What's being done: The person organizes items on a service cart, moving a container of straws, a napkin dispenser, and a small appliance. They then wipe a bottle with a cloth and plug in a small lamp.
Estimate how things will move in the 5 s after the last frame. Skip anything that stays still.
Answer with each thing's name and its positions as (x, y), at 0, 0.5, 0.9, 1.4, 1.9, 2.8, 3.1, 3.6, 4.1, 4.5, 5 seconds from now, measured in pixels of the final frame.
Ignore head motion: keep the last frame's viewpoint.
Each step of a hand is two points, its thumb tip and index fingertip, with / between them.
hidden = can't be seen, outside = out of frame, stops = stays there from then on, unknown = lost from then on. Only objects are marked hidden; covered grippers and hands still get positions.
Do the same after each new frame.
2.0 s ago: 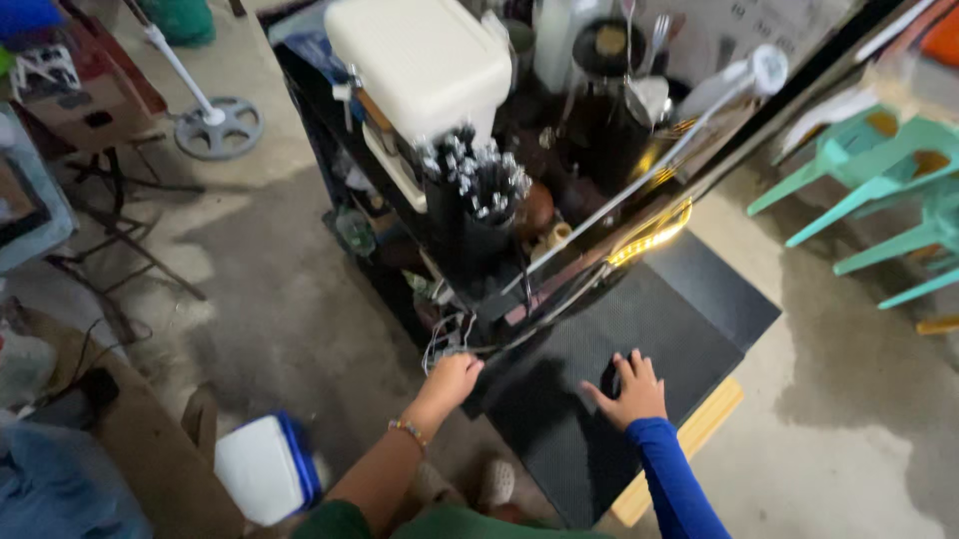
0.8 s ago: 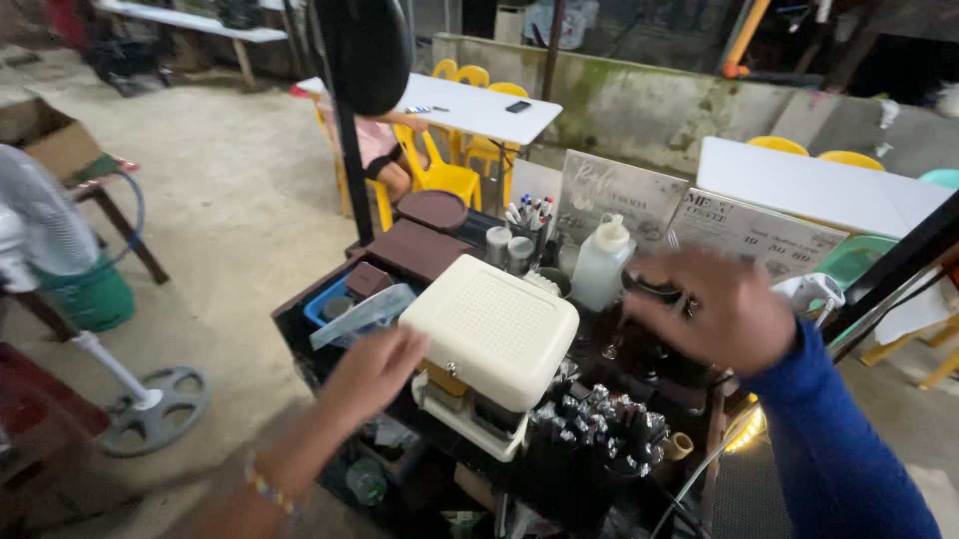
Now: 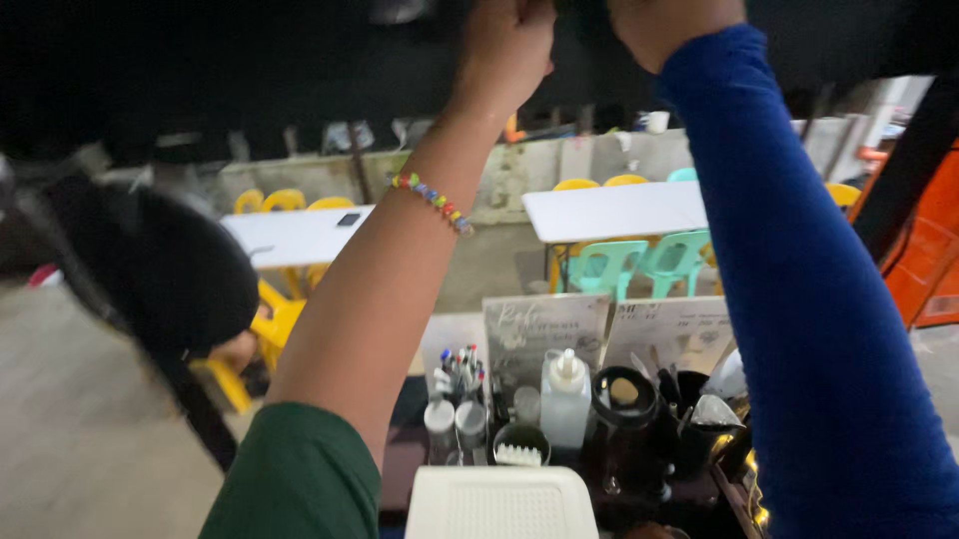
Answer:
left hand: outside/(548, 26) (559, 34)/(555, 44) (495, 63)/(471, 26) (522, 44)/(521, 68) (399, 50)/(400, 55) (448, 80)/(446, 107) (419, 201)/(423, 215) outside outside outside outside

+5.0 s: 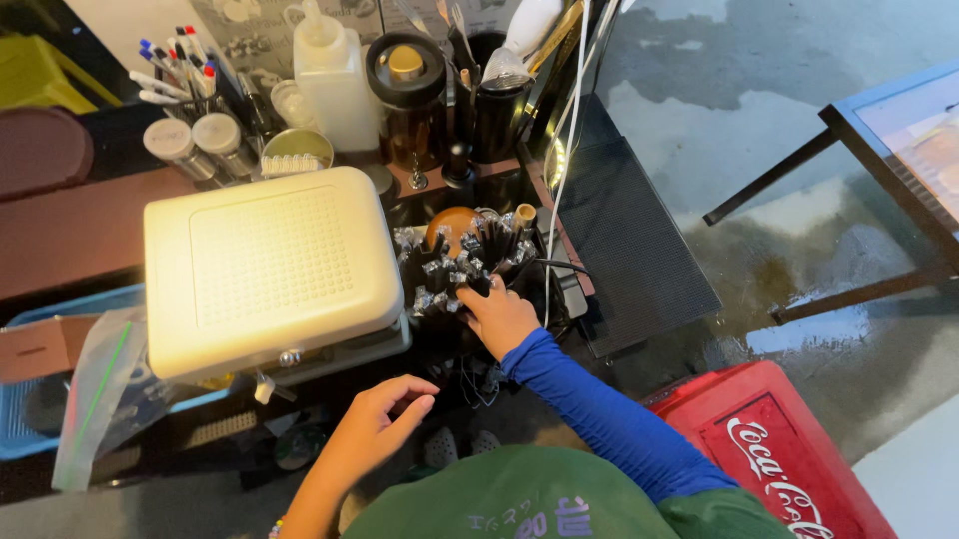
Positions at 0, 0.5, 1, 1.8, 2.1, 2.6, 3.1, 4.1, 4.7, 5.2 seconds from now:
black cup of wrapped straws: (441, 274) (552, 255) (635, 199) (605, 211) (594, 113) (544, 124) (509, 113) (511, 148) (511, 162) (507, 158)
black cup of wrapped straws: (496, 255) (619, 227) (688, 168) (643, 189) (633, 108) (595, 117) (563, 97) (548, 105) (553, 118) (553, 130)
left hand: (427, 404)/(432, 394) (429, 387)/(437, 377) (584, 305)/(585, 298) (614, 251)/(552, 226) (606, 157)/(549, 143) (561, 162)/(502, 157) (529, 149)/(478, 148) (515, 155)/(473, 165) (520, 164)/(476, 171) (523, 169)/(474, 180)
right hand: (468, 320)/(464, 292) (625, 300)/(622, 264) (640, 243)/(640, 215) (617, 241)/(618, 203) (598, 162)/(606, 131) (573, 170)/(599, 127) (550, 153)/(566, 112) (538, 163)/(555, 125) (541, 175)/(548, 121) (544, 173)/(564, 110)

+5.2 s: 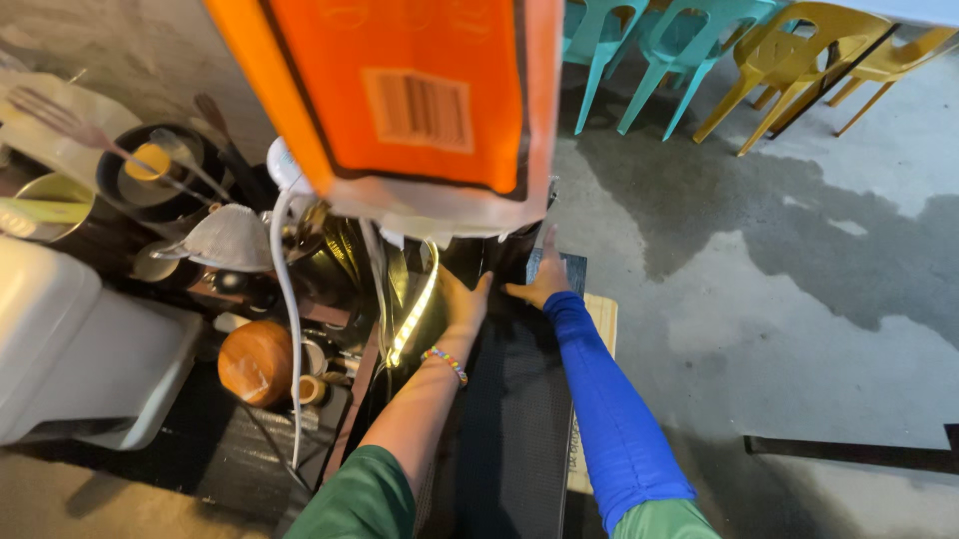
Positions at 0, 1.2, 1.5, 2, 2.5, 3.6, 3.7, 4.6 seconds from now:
napkin dispenser with yellow lid: hidden hidden hidden hidden hidden (14, 294) (14, 294) (32, 303)
left hand: (492, 273)/(436, 262) (103, 450)/(110, 468) outside outside outside (15, 359)/(44, 320) (26, 345)/(35, 297) (91, 340)/(112, 303)
right hand: (505, 289)/(561, 227) (244, 432)/(249, 409) (117, 432)/(119, 413) (130, 400)/(134, 385) (80, 397)/(89, 389) (182, 330)/(200, 333) (181, 329)/(195, 337) (64, 315)/(65, 323)

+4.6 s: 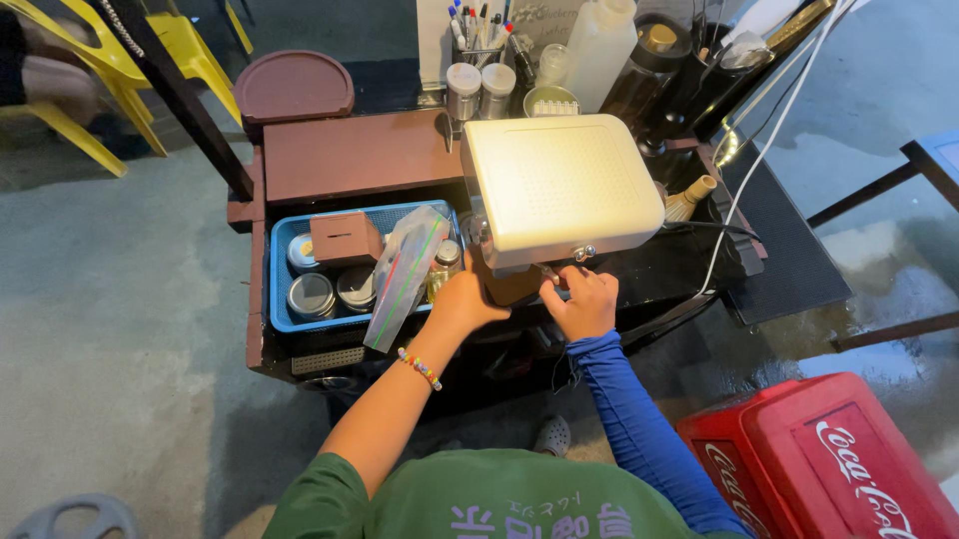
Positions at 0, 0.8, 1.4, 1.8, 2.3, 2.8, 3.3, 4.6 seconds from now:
napkin dispenser with yellow lid: (512, 284) (512, 284) (514, 283) (517, 297) (490, 323) (362, 249) (286, 150) (300, 154)
left hand: (507, 316)/(491, 288) (475, 301)/(474, 286) (483, 297)/(476, 290) (490, 336)/(490, 298) (470, 384)/(459, 336) (412, 307)/(296, 255) (328, 177)/(242, 135) (391, 355)/(349, 325)
right hand: (547, 281)/(558, 284) (541, 289)/(590, 263) (541, 277)/(568, 284) (541, 317)/(548, 322) (529, 394)/(539, 351) (446, 397)/(441, 328) (495, 336)/(499, 320) (506, 307)/(499, 314)

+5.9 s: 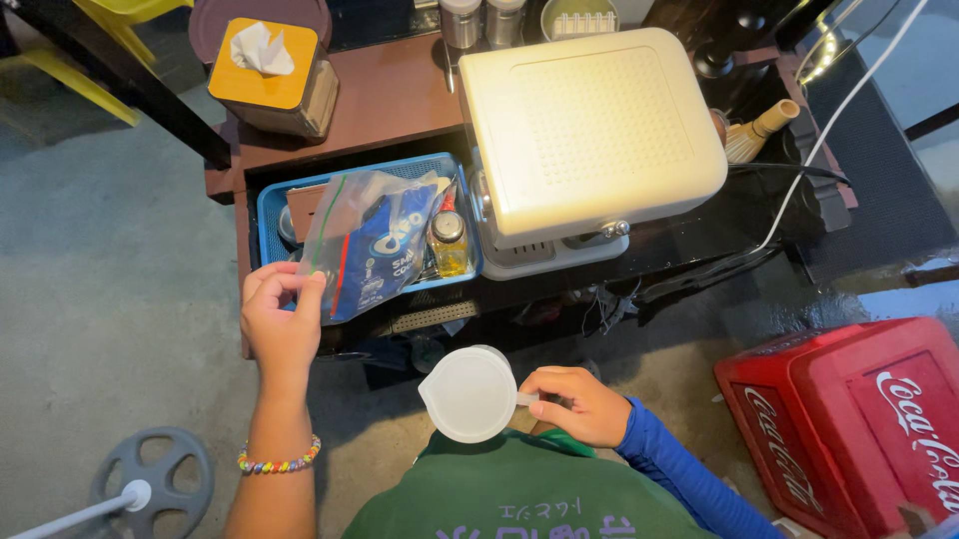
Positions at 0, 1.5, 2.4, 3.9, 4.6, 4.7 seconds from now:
white plastic pitcher with lid: (472, 394) (300, 75) (381, 66) stops
clear zip bag: (372, 243) (402, 264) stops
small bottle of yellow liquid: (448, 244) (448, 244) (448, 244) (358, 463) outside outside
left hand: (319, 275)/(309, 284) (353, 181)/(216, 54) (412, 207)/(374, 176) (381, 406)/(327, 416) outside outside
right hand: (534, 409)/(523, 400) (580, 391)/(529, 350) (586, 398)/(542, 365) (545, 440)/(507, 426) outside outside

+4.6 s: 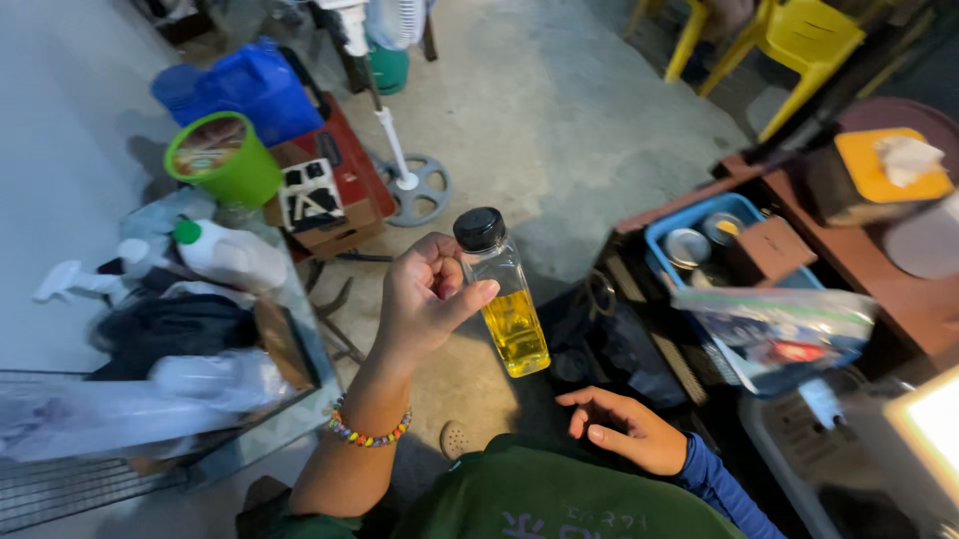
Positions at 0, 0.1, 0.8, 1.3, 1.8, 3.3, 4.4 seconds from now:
small bottle of yellow liquid: (503, 295) (459, 290) (174, 297) (186, 370) (192, 404) outside (29, 226)
blue-grey cloth: hidden hidden hidden outside outside outside (177, 178)
left hand: (491, 287)/(474, 262) (448, 283)/(432, 260) (177, 299)/(159, 270) (201, 377)/(165, 384) (204, 404)/(171, 426) outside (11, 221)/outside
right hand: (589, 430)/(562, 402) (561, 423)/(536, 396) (347, 281)/(336, 266) (213, 238)/(195, 238) (107, 276)/(114, 284) outside (247, 159)/(247, 166)

